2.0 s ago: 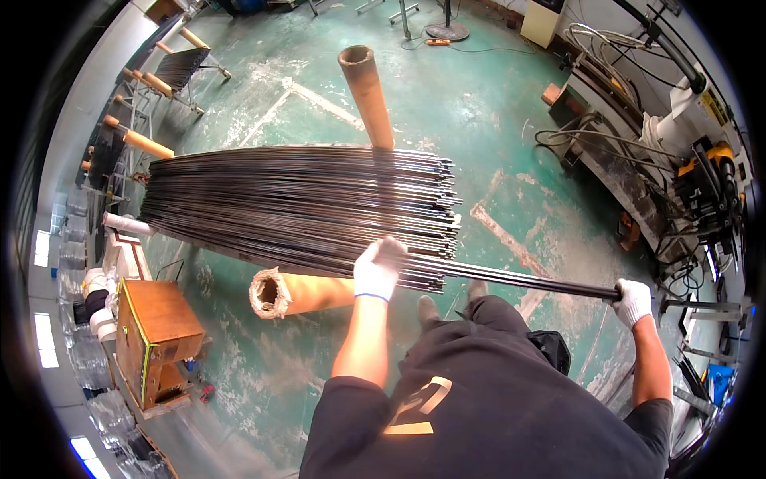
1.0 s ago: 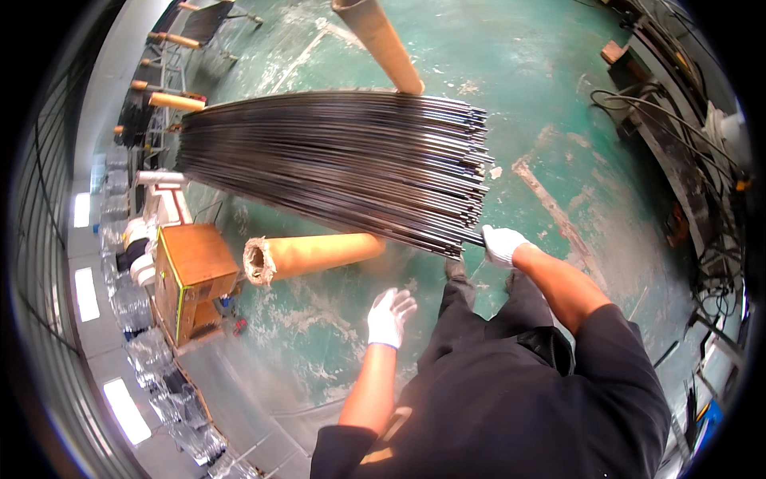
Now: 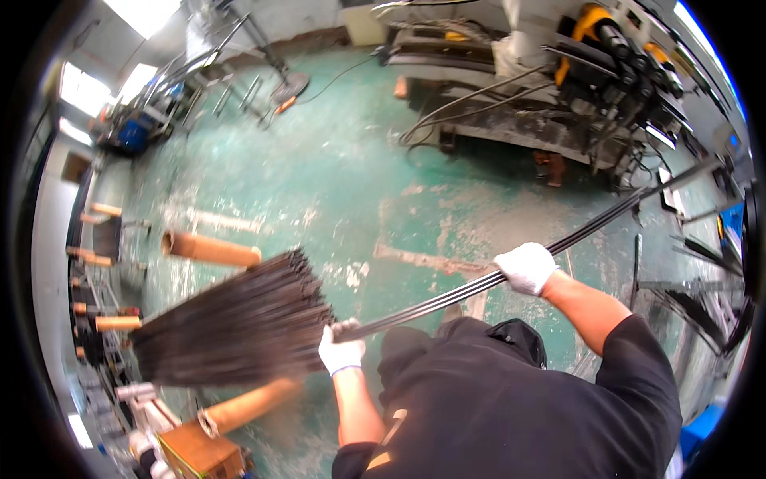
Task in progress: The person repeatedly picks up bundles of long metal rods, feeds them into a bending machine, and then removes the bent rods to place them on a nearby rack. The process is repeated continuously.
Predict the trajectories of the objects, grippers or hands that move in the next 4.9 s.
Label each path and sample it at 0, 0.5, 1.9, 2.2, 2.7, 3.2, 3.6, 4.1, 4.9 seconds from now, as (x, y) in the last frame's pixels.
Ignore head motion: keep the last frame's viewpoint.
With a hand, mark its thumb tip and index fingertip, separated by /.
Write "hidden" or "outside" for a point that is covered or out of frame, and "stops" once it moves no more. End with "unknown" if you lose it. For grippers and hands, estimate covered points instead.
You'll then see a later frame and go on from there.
bundle of long dark metal rods: (425, 308) (491, 195) (613, 93) (617, 87) (624, 105) (619, 66) (576, 46) outside outside
left hand: (325, 327)/(332, 330) (283, 156)/(294, 153) (500, 24)/(508, 30) (452, 21)/(462, 22) (494, 18)/(504, 23) (515, 30)/(524, 36) (466, 28)/(485, 34) (281, 54)/(293, 60) (311, 30)/(323, 31)
right hand: (508, 271)/(509, 268) (624, 192)/(625, 186) (649, 103)/(644, 100) (648, 101)/(637, 102) (659, 114)/(653, 111) (644, 134)/(633, 135) (616, 158)/(606, 163) (567, 200)/(559, 212) (553, 184)/(553, 192)

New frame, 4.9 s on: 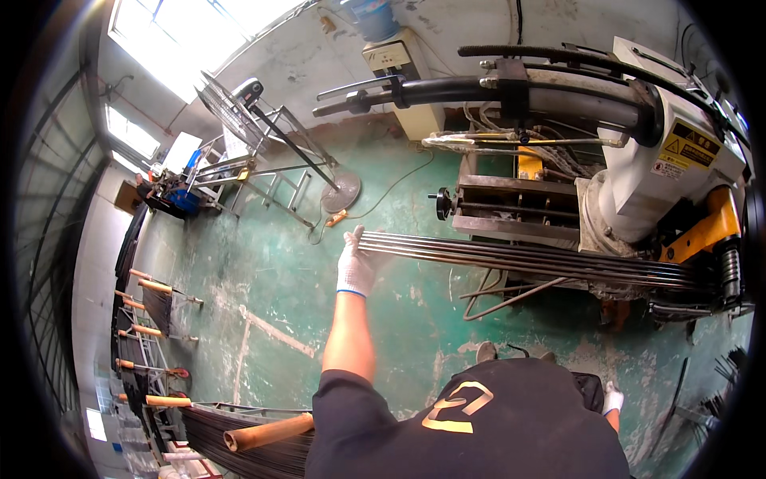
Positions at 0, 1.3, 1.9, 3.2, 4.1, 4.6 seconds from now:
bundle of long dark metal rods: (652, 274) (725, 288) (725, 288) (737, 287) (728, 285) (730, 285)
left hand: (345, 233)/(363, 226) (545, 304)/(556, 301) (544, 294)/(553, 302) (684, 139)/(655, 125) unknown
right hand: (609, 380)/(607, 383) (652, 340)/(650, 345) (638, 397)/(634, 406) (746, 272)/(740, 267) (740, 264)/(741, 259) (736, 271)/(743, 258)

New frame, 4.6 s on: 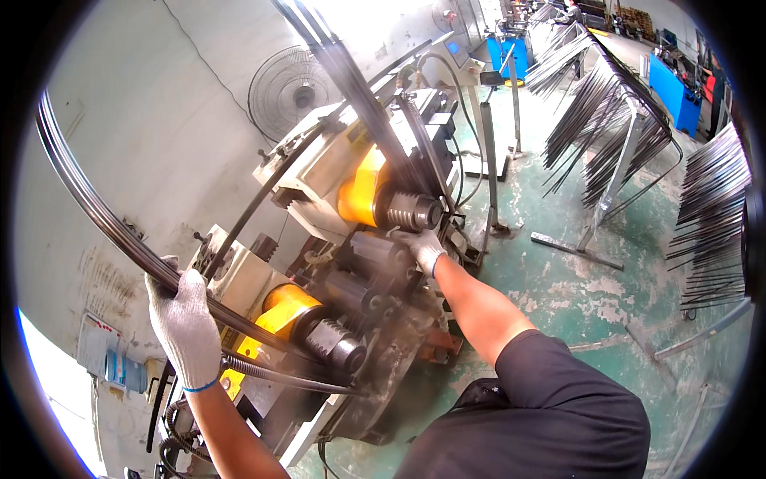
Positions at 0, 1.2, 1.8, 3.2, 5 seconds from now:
bundle of long dark metal rods: (381, 305) (384, 301) (388, 294) (602, 395) hidden
left hand: (186, 276)/(180, 266) (173, 285)/(165, 272) (168, 301)/(157, 288) (427, 474)/(424, 462) unknown
right hand: (400, 247)/(393, 228) (400, 237)/(394, 233) (403, 250)/(400, 252) (650, 318)/(645, 324) (633, 456)/(631, 452)

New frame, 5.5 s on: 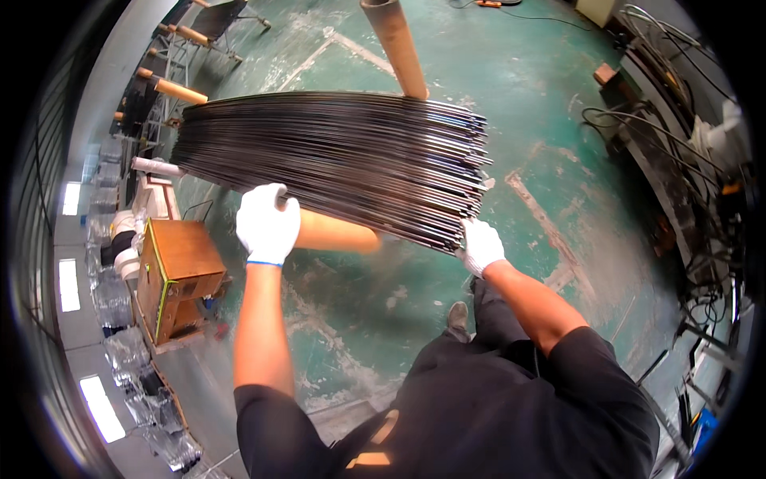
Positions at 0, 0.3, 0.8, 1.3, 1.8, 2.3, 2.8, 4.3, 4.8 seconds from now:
bundle of long dark metal rods: hidden hidden hidden (320, 171) (384, 190) (469, 224) (654, 198) hidden hidden
left hand: (289, 199)/(282, 189) (279, 201)/(275, 196) (276, 200)/(274, 192) (277, 191)/(272, 182) (372, 202)/(384, 205) (418, 187)/(424, 189) (623, 103)/(627, 106) (721, 107)/(720, 112) (726, 122)/(725, 129)
right hand: (462, 249)/(467, 221) (430, 218)/(440, 189) (435, 216)/(440, 211) (416, 189)/(427, 198) (589, 274)/(601, 269) (624, 295)/(629, 300) (686, 290)/(688, 283) unknown

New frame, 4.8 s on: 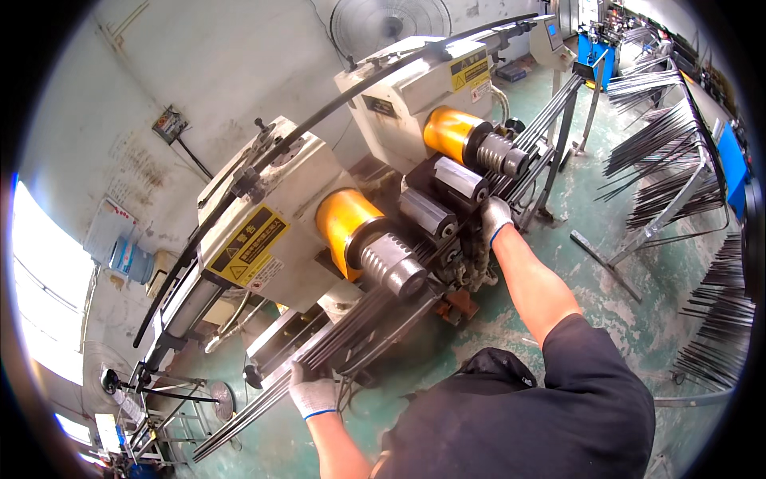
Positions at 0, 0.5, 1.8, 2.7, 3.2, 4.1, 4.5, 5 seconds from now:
bundle of long dark metal rods: (452, 238) (451, 248) (373, 313) (447, 253) (442, 242) (442, 242) (442, 242) (455, 234)
left hand: (289, 361)/(300, 352) (277, 374)/(284, 362) (222, 447)/(227, 432) (201, 452)/(205, 442) (300, 439)/(309, 424) (338, 396)/(346, 389) (282, 393)/(292, 387) (184, 390)/(193, 373)
right hand: (479, 196)/(473, 198) (485, 201)/(483, 200) (513, 324)/(510, 329) (475, 353)/(479, 354) (495, 321)/(500, 322) (531, 337)/(537, 336) (495, 221)/(496, 217) (491, 183)/(487, 186)

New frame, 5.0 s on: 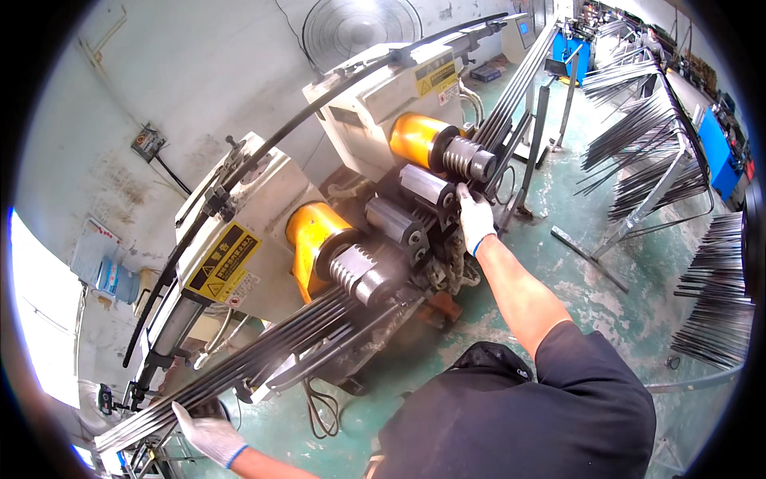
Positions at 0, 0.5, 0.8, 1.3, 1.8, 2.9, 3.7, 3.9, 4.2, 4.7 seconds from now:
bundle of long dark metal rods: (425, 239) (425, 238) (429, 241) (426, 241) (425, 241) (424, 242) (431, 229) (428, 228) (435, 229) (594, 387)
left hand: (173, 405)/(181, 388) (107, 281)/(115, 272) (178, 159)/(173, 156) (215, 139)/(205, 127) (211, 140)/(202, 131) (223, 189)/(217, 166) (229, 202)/(221, 184) (229, 203)/(222, 185) (221, 205)/(212, 189) (376, 423)/(369, 407)
right hand: (461, 185)/(459, 189) (440, 180)/(438, 179) (444, 183)/(443, 178) (443, 184)/(439, 179) (444, 187)/(439, 180) (443, 196)/(439, 192) (444, 201)/(438, 196) (441, 199)/(437, 199) (442, 195)/(439, 192) (630, 316)/(623, 320)

